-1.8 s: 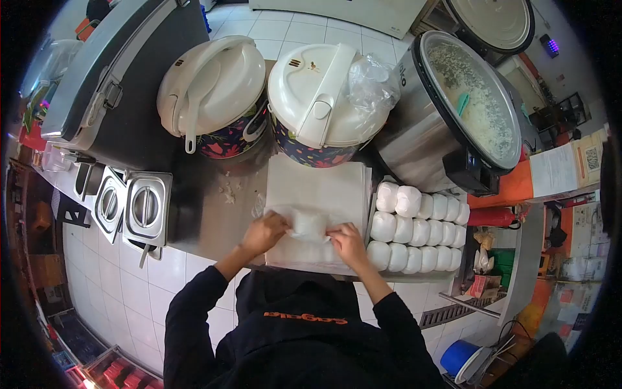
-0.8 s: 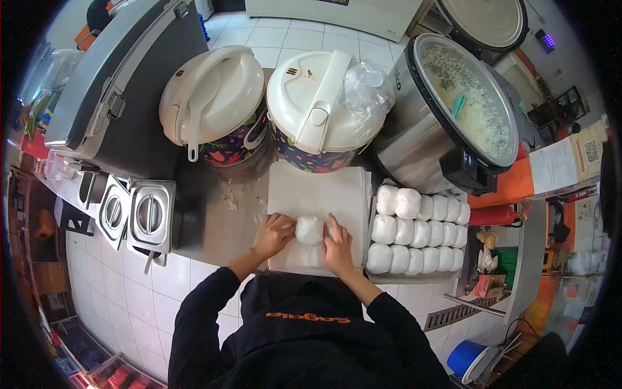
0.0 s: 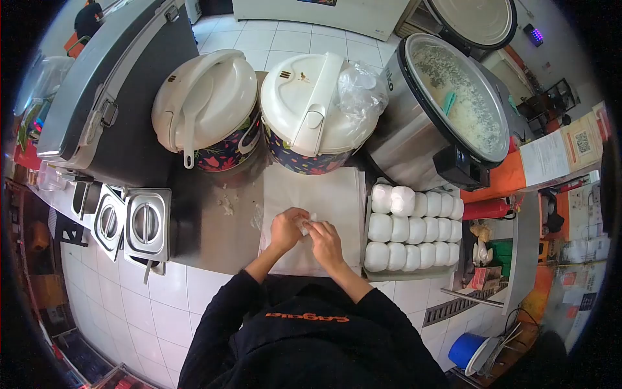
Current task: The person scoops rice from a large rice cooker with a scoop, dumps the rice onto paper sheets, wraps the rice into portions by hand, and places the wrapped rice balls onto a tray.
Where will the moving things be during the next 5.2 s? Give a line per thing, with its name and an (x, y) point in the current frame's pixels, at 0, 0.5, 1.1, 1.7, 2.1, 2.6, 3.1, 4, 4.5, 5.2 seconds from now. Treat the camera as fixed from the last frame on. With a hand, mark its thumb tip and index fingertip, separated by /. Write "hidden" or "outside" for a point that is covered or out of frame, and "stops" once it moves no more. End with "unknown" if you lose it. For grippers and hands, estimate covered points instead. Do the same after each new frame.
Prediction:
teal plastic rice scoop: (449, 103) (449, 103) (449, 103) (449, 103) (445, 112) (451, 80) (425, 96) (424, 117) (438, 101) (422, 124)
paper-wrapped rice ball: (306, 226) (325, 236) (421, 203) stops
left hand: (304, 222)/(307, 215) (313, 214)/(319, 213) (487, 316)/(493, 331) (527, 215)/(538, 239) (510, 140)/(536, 168) (430, 84)/(492, 109) (445, 132)/(410, 91) (430, 172)/(412, 131) (424, 176)/(410, 132) (429, 178)/(412, 129)
right hand: (313, 235)/(306, 223) (319, 237)/(327, 221) (429, 193)/(432, 199) (431, 203)/(429, 208) (465, 112)/(456, 104) (467, 87)/(463, 81) (439, 106)/(434, 95) (437, 125)/(434, 120) (452, 109)/(448, 103) (434, 134)/(436, 136)

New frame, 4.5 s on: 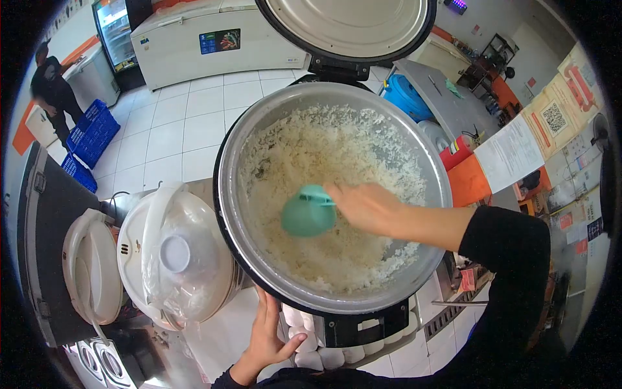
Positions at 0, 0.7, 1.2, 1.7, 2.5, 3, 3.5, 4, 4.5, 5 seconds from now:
teal plastic rice scoop: (311, 210) (304, 237) (350, 198) (414, 219) (228, 347) (231, 354) outside hidden hidden hidden
left hand: (302, 334)/(267, 288) (308, 336)/(268, 286) (305, 339)/(272, 292) (262, 360)/(238, 331) (236, 377)/(198, 346) (236, 377)/(195, 346) (231, 382)/(225, 375) (221, 374)/(219, 368) (235, 385)/(227, 377) (204, 388)/(208, 384)
right hand: (344, 203)/(337, 194) (326, 242)/(336, 236) (370, 219)/(375, 224) (417, 234)/(388, 241) (250, 352)/(229, 336) (254, 370)/(232, 357) outside (251, 383)/(244, 370) (270, 373)/(263, 369) (280, 383)/(274, 383)

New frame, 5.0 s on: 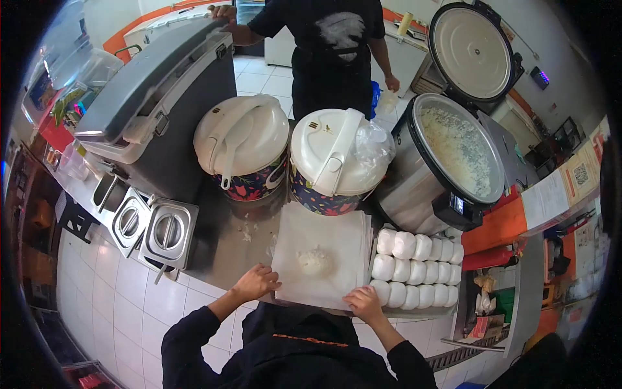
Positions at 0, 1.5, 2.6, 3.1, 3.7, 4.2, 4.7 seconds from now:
left hand: (269, 288)/(278, 284) (315, 244)/(321, 221) (309, 278)/(320, 265) (310, 279)/(319, 267) (295, 265)/(297, 257) (299, 263)/(295, 258) (303, 259)/(302, 251)
right hand: (350, 302)/(346, 299) (339, 241)/(344, 234) (326, 284)/(325, 278) (345, 263)/(346, 256) (336, 273)/(336, 270) (332, 263)/(337, 262) (327, 267)/(331, 262)

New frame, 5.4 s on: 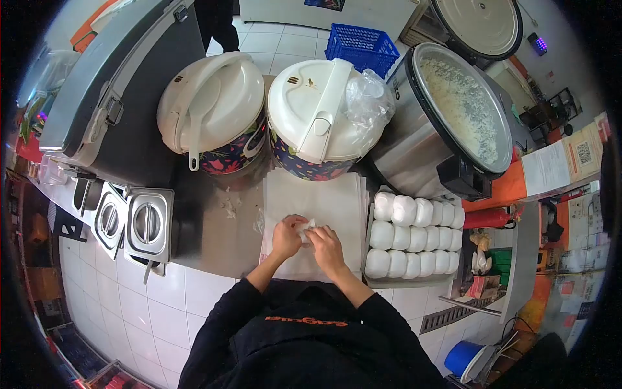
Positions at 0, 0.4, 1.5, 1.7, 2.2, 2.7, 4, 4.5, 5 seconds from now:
teal plastic rice scoop: hidden hidden (443, 136) (443, 136) (443, 132) (447, 124) (440, 86) (434, 131) (434, 130)
paper-wrapped rice ball: (306, 231) (318, 236) (440, 217) stops
left hand: (301, 228)/(306, 222) (311, 226)/(313, 232) (416, 226)/(417, 203) (426, 228)/(434, 214) (427, 236)/(435, 222) (338, 225)/(332, 208) (340, 223)/(334, 204) stops
right hand: (314, 240)/(307, 232) (319, 243)/(321, 223) (449, 203)/(442, 210) (517, 177)/(515, 176) (440, 148)/(448, 163) (465, 144)/(470, 139) (458, 94)/(456, 84) (452, 128)/(445, 116) (452, 135)/(454, 136)

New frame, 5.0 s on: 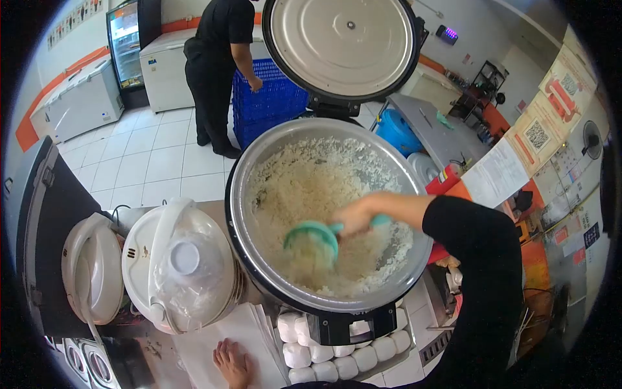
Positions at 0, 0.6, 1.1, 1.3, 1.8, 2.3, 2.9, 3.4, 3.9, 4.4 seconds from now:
teal plastic rice scoop: (316, 239) (320, 260) (330, 225) (306, 261) (347, 204) (358, 304) (236, 347) (223, 367) (304, 352) (345, 303)
left hand: (246, 354)/(234, 341) (249, 356)/(235, 343) (248, 357)/(235, 344) (248, 357)/(235, 344) (249, 359)/(236, 346) (243, 376)/(228, 354) outside/(189, 362) outside/(185, 363) outside (206, 386)/(202, 380)
right hand: (338, 241)/(345, 236) (342, 261)/(336, 252) (360, 221)/(362, 218) (336, 257)/(339, 249) (367, 231)/(368, 234) (372, 345)/(373, 346) (248, 356)/(242, 343) (246, 382)/(219, 372) outside/(315, 385) outside

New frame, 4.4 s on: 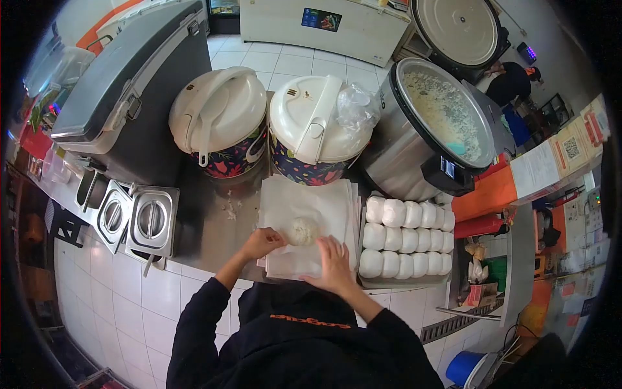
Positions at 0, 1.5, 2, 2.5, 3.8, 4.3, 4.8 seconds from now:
left hand: (284, 247)/(279, 243) (295, 248)/(302, 225) (295, 248)/(298, 240) (277, 253)/(284, 239) (294, 233)/(291, 228) (302, 236)/(299, 230) (307, 226)/(305, 236)
right hand: (307, 268)/(321, 241) (323, 206)/(325, 194) (310, 252)/(312, 250) (322, 256)/(320, 243) (321, 232)/(326, 233) (308, 235)/(303, 229) (310, 245)/(314, 225)

